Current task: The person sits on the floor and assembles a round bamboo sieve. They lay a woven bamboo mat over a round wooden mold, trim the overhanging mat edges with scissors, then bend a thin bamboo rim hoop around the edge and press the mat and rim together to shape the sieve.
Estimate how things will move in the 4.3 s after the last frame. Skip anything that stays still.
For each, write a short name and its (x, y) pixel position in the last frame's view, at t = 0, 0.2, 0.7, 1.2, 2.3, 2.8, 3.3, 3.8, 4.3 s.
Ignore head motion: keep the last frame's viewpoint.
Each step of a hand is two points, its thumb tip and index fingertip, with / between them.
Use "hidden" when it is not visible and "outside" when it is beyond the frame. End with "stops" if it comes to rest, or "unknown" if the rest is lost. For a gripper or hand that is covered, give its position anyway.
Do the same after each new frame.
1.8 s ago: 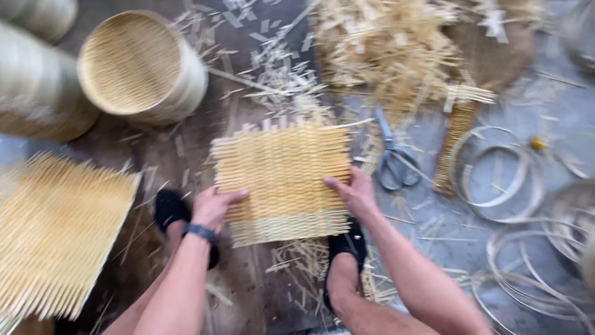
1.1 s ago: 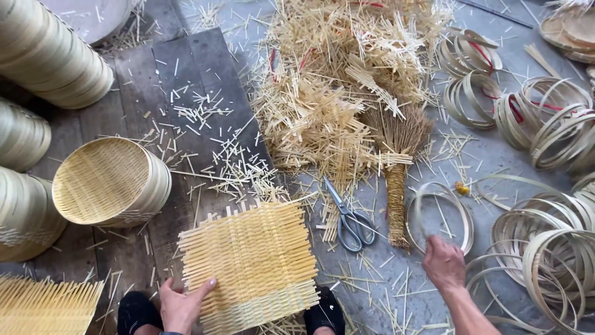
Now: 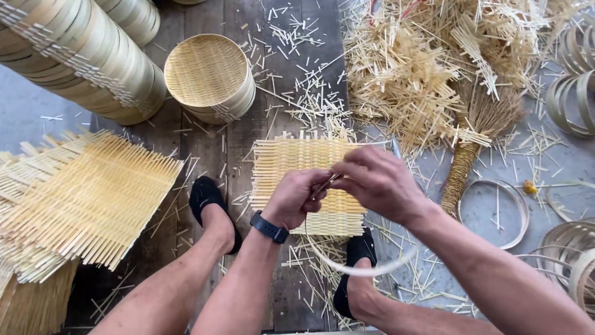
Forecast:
woven bamboo mat with pale band: (307, 184) (307, 184) (307, 184) (307, 184) (307, 184) (307, 184) (307, 184) (307, 184) (306, 152)
bamboo rim hoop: (361, 223) (358, 240) (352, 191) (340, 187) (307, 179) (303, 177) (306, 179) (304, 178) (306, 166)
left hand: (322, 170)/(329, 179) (320, 154)/(328, 190) (298, 147)/(314, 159) (283, 142)/(286, 166) (266, 175)/(264, 172) (264, 176)/(260, 174) (267, 178)/(261, 174) (264, 178)/(258, 175) (301, 146)/(298, 133)
right hand: (337, 185)/(338, 165) (330, 194)/(334, 186) (373, 143)/(371, 140) (401, 157)/(391, 174) (345, 170)/(350, 165) (341, 176)/(344, 170) (345, 175)/(348, 171) (344, 172)/(347, 169) (286, 220)/(289, 177)

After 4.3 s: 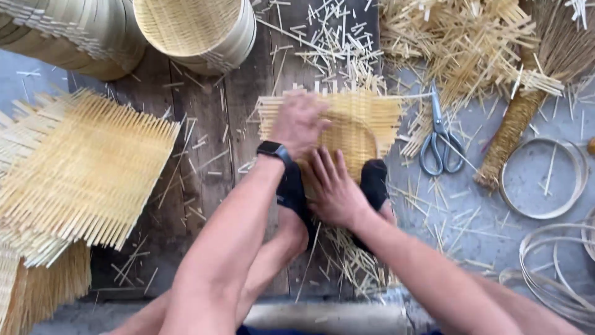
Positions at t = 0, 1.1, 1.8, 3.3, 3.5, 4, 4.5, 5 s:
woven bamboo mat with pale band: (335, 147) (339, 157) (341, 162) (361, 162) (371, 160) (352, 172) (359, 170) (359, 169)
bamboo rim hoop: (333, 156) (333, 170) (333, 176) hidden hidden hidden hidden hidden
metal scissors: (439, 136) (439, 136) (439, 136) (432, 169) (472, 156) (467, 162) (446, 213) (450, 170)
left hand: (328, 121)/(325, 104) (336, 117)/(327, 125) (321, 120)/(313, 130) (347, 182)/(336, 135) (348, 188)/(363, 141) (340, 192)/(330, 152) (395, 219)/(383, 186) (352, 184)/(334, 140)
right hand: (307, 209)/(312, 160) (351, 125)/(349, 125) (360, 132)/(359, 143) (433, 189)/(435, 184) (455, 191)/(444, 180) (449, 174)/(446, 176) (473, 210)/(468, 205) (443, 184)/(463, 185)

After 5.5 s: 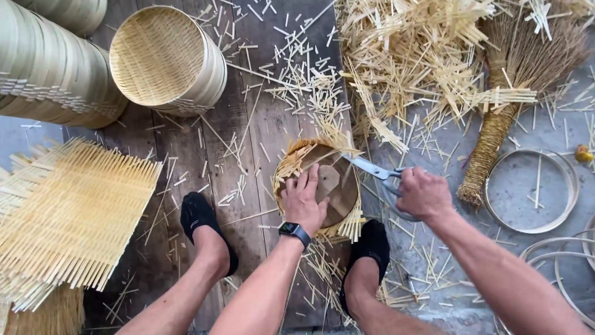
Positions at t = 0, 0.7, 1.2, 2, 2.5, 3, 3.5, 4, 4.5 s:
metal scissors: (386, 179) (376, 169) (380, 171) (367, 168) (381, 176) (392, 169) (388, 189) (377, 177) (365, 170)
left hand: (326, 202)/(315, 163) (319, 210)/(333, 175) (315, 213)/(330, 182) (326, 220)/(333, 207) (326, 203)/(301, 164) (317, 207)/(302, 163) (324, 209)/(313, 167) (313, 214)/(327, 175) (341, 215)/(336, 193)
right hand: (402, 186)/(411, 184) (385, 179)/(398, 166) (398, 175)/(403, 171) (378, 176)/(391, 160) (389, 191)/(403, 177) (404, 179)/(413, 175) (391, 206)/(415, 182) (384, 187)/(402, 175) (373, 182)/(392, 165)

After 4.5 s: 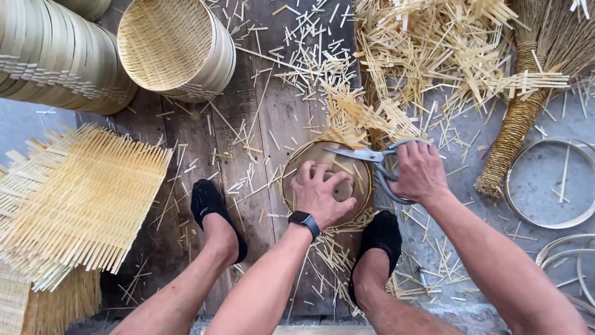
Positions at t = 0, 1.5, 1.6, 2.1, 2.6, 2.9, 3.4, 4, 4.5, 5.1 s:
woven bamboo mat with pale band: hidden hidden hidden hidden hidden hidden hidden hidden (310, 171) (329, 148)
bamboo rim hoop: (327, 184) (326, 185) (324, 185) (331, 189) (333, 187) (331, 187) (334, 178) (326, 175) (310, 171) (329, 147)
metal scissors: (377, 158) (394, 167) (413, 157) (443, 150) stops
round wooden mold: (327, 184) (328, 185) (326, 185) (334, 187) (335, 186) (332, 188) (335, 179) (327, 181) (410, 159) (436, 174)
left hand: (352, 204)/(346, 181) (334, 202)/(349, 170) (335, 201)/(345, 167) (336, 141)/(329, 139) (300, 156)/(295, 154) (296, 177)/(291, 178) (311, 204)/(313, 197) (301, 177)/(296, 171) (268, 158)/(274, 171) (315, 200)/(330, 185)
right hand: (384, 171)/(405, 153) (406, 171)/(413, 172) (419, 166)/(429, 169) (372, 171)/(373, 169) (373, 190)/(375, 191) (374, 192)/(374, 195) (362, 203)/(359, 199) (338, 209)/(330, 174) (418, 176)/(427, 149) (423, 181)/(449, 158)

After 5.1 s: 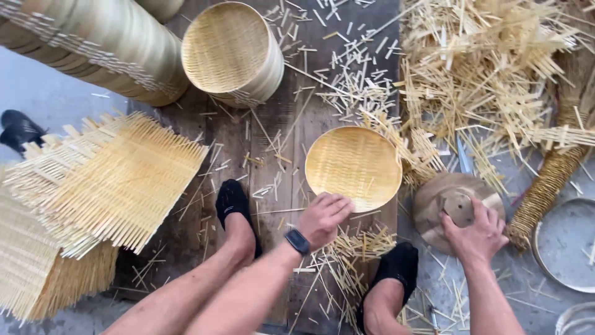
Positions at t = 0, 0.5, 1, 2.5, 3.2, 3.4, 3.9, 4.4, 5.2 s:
woven bamboo mat with pale band: (353, 169) (224, 47) (230, 53) (223, 79) stops
yellow woven bamboo mat: (130, 182) (130, 182) (130, 182) (131, 143) (340, 197) (337, 197) (341, 202) (344, 209) (344, 209)
bamboo rim hoop: (353, 169) (221, 47) (225, 52) (235, 53) stops
bamboo rim hoop: (572, 245) (572, 245) (572, 245) (572, 245) (572, 245) (572, 245) outside outside (484, 216)
round wooden mold: (458, 211) (463, 217) (469, 220) (337, 188) hidden hidden hidden hidden hidden
left hand: (334, 218)/(351, 205) (235, 90)/(244, 82) (243, 96)/(248, 88) (154, 172)/(159, 143) (291, 193)/(287, 187) (290, 196)/(290, 189) (296, 201)/(295, 194) (264, 169)/(237, 153) (451, 232)/(464, 232)
right hand: (442, 217)/(472, 199) (451, 223)/(484, 208) (455, 228)/(491, 212) (409, 194)/(390, 192) (387, 202)/(389, 191) (387, 204)/(389, 193) (547, 291)/(568, 283) (574, 306)/(572, 304) outside

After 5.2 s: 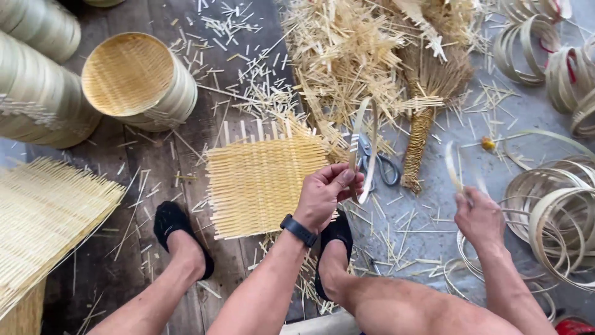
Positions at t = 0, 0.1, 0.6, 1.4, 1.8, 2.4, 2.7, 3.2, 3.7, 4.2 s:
bamboo rim hoop: (364, 151) (360, 144) (330, 265) (232, 177) (244, 210) (250, 193) (245, 168) (251, 173) (266, 186) (266, 181)
thin bamboo hoop: (467, 177) (453, 186) stops
left hand: (350, 172)/(358, 170) (359, 172)/(365, 167) (316, 160)/(319, 158) (193, 135)/(222, 146) (215, 138)/(220, 162) (243, 148)/(240, 165) (220, 164)/(219, 164) (230, 183)/(226, 181) (235, 185)/(208, 181) (230, 186)/(229, 188)
right hand: (457, 189)/(459, 182) (425, 179)/(427, 162) (348, 156)/(342, 138) (368, 92)/(340, 114) (338, 131)/(336, 155) (326, 136)/(327, 157) (309, 155)/(310, 151) (304, 159)/(308, 155) (315, 168)/(340, 149) (310, 169)/(318, 170)

